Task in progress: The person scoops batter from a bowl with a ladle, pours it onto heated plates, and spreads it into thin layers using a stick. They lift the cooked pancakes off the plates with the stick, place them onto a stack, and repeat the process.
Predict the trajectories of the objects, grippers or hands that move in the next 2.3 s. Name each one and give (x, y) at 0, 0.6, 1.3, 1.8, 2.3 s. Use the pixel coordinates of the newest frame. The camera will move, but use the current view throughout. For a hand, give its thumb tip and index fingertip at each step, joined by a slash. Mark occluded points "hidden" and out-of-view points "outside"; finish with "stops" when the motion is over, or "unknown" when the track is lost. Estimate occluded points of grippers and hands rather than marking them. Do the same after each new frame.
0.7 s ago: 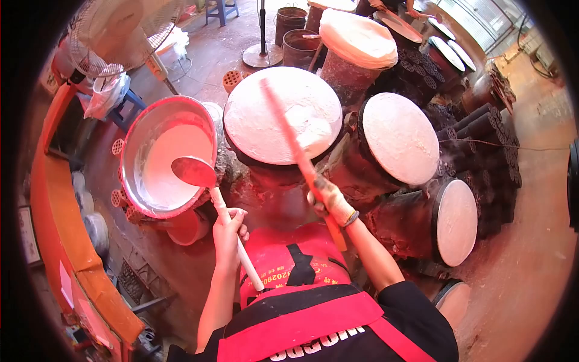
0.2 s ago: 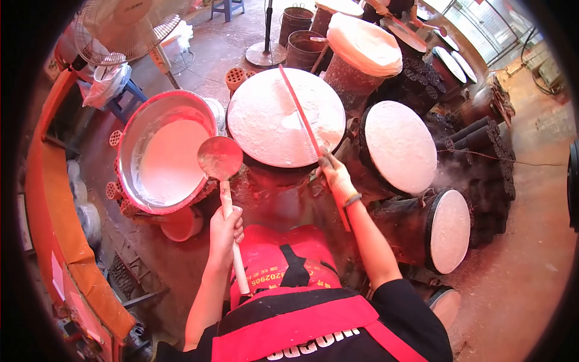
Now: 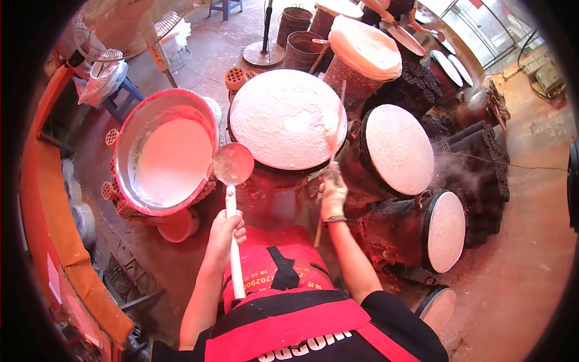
metal ladle with white handle: (232, 203) (233, 203) (264, 151) (218, 167) (309, 219)
long flat spreading stick: (332, 161) (291, 161) (295, 176) (272, 177) (323, 217)
left hand: (240, 213)/(238, 213) (239, 213)/(239, 216) (270, 156)/(267, 156) (225, 171)/(224, 173) (306, 224)/(311, 228)
right hand: (324, 171)/(328, 162) (295, 175)/(301, 165) (290, 205)/(296, 196) (279, 210)/(287, 198) (320, 252)/(329, 236)

